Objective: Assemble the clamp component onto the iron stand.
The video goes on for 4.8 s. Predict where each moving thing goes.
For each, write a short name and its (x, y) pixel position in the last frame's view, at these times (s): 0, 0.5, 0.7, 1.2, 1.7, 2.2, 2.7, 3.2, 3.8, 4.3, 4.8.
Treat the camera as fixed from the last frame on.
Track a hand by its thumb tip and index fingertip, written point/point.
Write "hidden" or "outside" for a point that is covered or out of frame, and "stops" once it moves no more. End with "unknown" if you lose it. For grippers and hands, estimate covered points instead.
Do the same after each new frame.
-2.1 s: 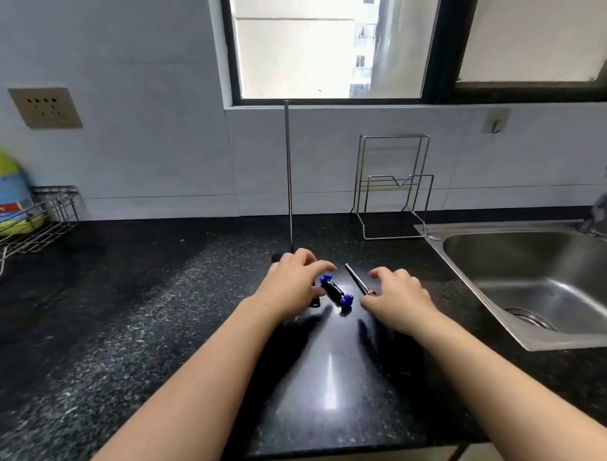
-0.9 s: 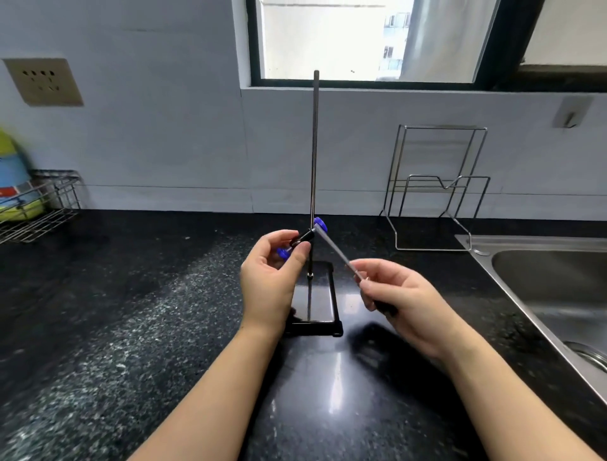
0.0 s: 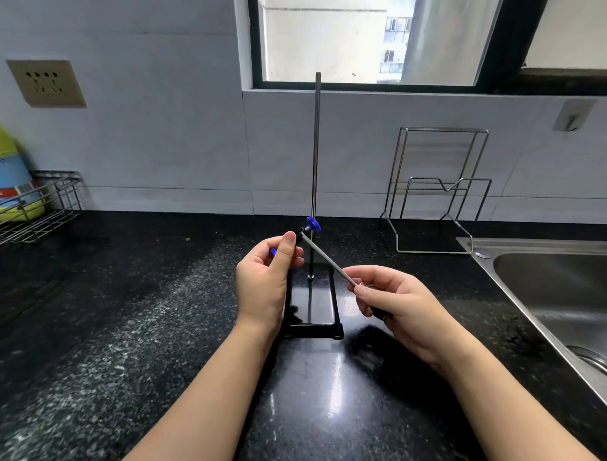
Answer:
black bosshead with blue knobs: (299, 236) (299, 236) (302, 237) (328, 248) (333, 254) (328, 254) (340, 268) (340, 270) (341, 271) stops
silver clamp with metal rod: (350, 279) (348, 281) (350, 281) (342, 283) (343, 286) (341, 286) (348, 305) (347, 307) (347, 309) stops
left hand: (290, 234)/(297, 243) (300, 243)/(295, 233) (304, 246)/(296, 232) (327, 253)/(324, 243) (336, 261)/(330, 249) (336, 263)/(328, 248) (347, 278)/(344, 260) (347, 279)/(344, 262) (348, 281)/(345, 263) (349, 283)/(346, 266) (349, 285)/(348, 268)
right hand: (354, 292)/(340, 276) (353, 294)/(339, 280) (354, 291)/(338, 277) (346, 297)/(336, 271) (344, 297)/(339, 275) (343, 295)/(342, 276) (365, 272)/(361, 252) (364, 268)/(359, 258) (365, 271)/(358, 257) (367, 265)/(356, 265) (367, 266)/(358, 262)

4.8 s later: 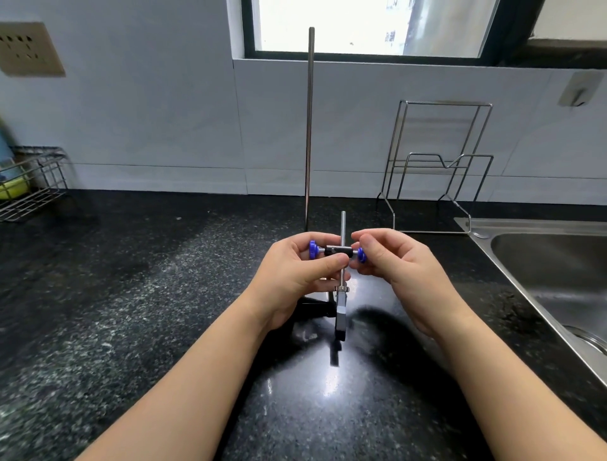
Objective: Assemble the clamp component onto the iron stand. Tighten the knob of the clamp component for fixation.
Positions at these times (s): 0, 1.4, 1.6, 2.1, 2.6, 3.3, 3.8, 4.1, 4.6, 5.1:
black bosshead with blue knobs: (338, 251) (333, 246) (329, 238) (342, 161) (320, 5) (316, 19) (316, 41) (315, 114) (316, 135) (314, 134)
silver clamp with metal rod: (341, 289) (339, 286) (334, 277) (355, 204) (335, 43) (338, 37) (337, 60) (333, 136) (328, 157) (333, 157)
left hand: (344, 262)/(343, 245) (341, 256)/(338, 235) (337, 244)/(325, 230) (329, 165)/(327, 156) (298, 8)/outside (294, 14)/(288, 9) (295, 41)/(291, 29) (296, 116)/(294, 104) (275, 116)/(277, 112) (279, 123)/(296, 143)
right hand: (363, 242)/(353, 238) (357, 246)/(345, 236) (352, 250)/(346, 227) (367, 170)/(360, 147) (350, 5)/outside (343, 18)/(333, 23) (342, 37)/(334, 41) (336, 110)/(329, 101) (337, 135)/(330, 124) (336, 135)/(330, 127)

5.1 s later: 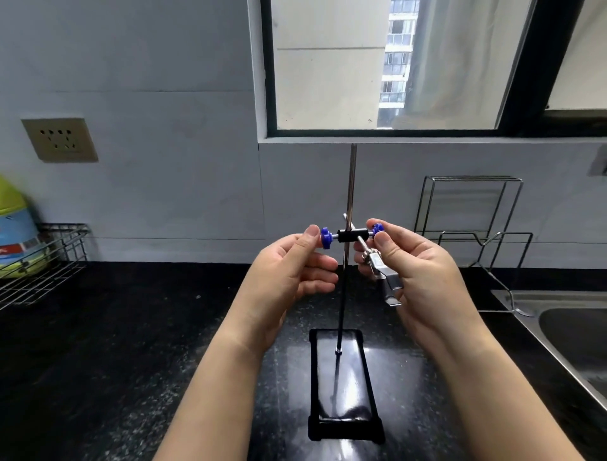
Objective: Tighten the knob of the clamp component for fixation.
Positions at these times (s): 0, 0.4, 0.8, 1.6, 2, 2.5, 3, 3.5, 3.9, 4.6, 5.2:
left hand: (316, 227)/(332, 244) (332, 246)/(333, 222) (330, 241)/(333, 235) (326, 241)/(330, 234) (329, 242)/(333, 239) (329, 242)/(333, 237) (329, 239)/(333, 237) (323, 257)/(334, 233) (328, 243)/(333, 237) (328, 235)/(331, 244) (324, 241)/(333, 239)

